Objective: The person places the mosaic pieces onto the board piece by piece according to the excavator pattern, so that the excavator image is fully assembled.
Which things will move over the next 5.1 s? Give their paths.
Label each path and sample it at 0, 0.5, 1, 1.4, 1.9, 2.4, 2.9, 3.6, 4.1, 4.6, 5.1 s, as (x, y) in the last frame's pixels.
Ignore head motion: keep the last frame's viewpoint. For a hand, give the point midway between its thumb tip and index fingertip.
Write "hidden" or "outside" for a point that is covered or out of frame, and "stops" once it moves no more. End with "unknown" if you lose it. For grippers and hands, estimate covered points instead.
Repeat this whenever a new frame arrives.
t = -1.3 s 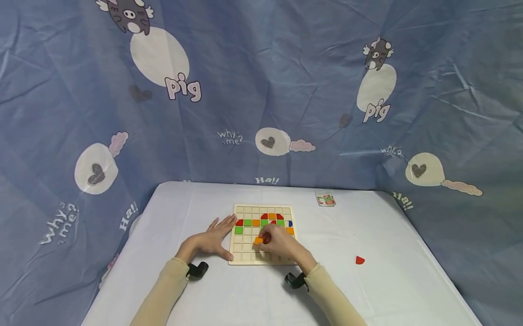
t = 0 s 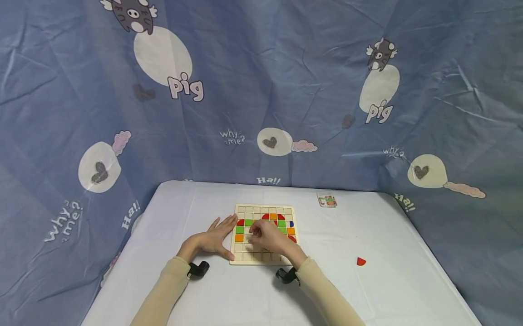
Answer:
red quarter-circle mosaic tile: (315, 268) (315, 267) (314, 267) (316, 263) (318, 262) (318, 262) (290, 251) (238, 247) stops
right hand: (245, 237) (296, 258) (308, 269) (309, 266) (311, 263) (312, 264) (283, 254) (232, 249) (233, 246) (234, 246) (288, 259)

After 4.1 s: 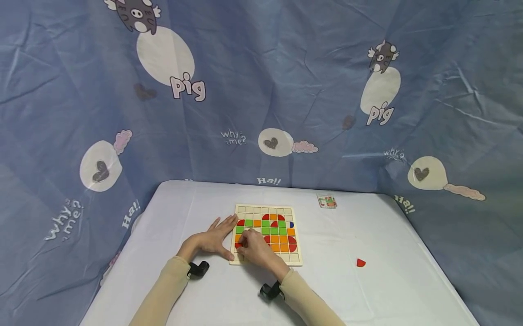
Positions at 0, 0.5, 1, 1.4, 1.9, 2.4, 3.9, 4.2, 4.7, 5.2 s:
red quarter-circle mosaic tile: (360, 263) (360, 263) (360, 263) (360, 263) (360, 260) hidden (349, 256) (343, 252) (269, 246) (250, 246)
right hand: (233, 247) (234, 247) (288, 260) (343, 260) (352, 262) (349, 257) (340, 256) (333, 253) (264, 247) (241, 247)

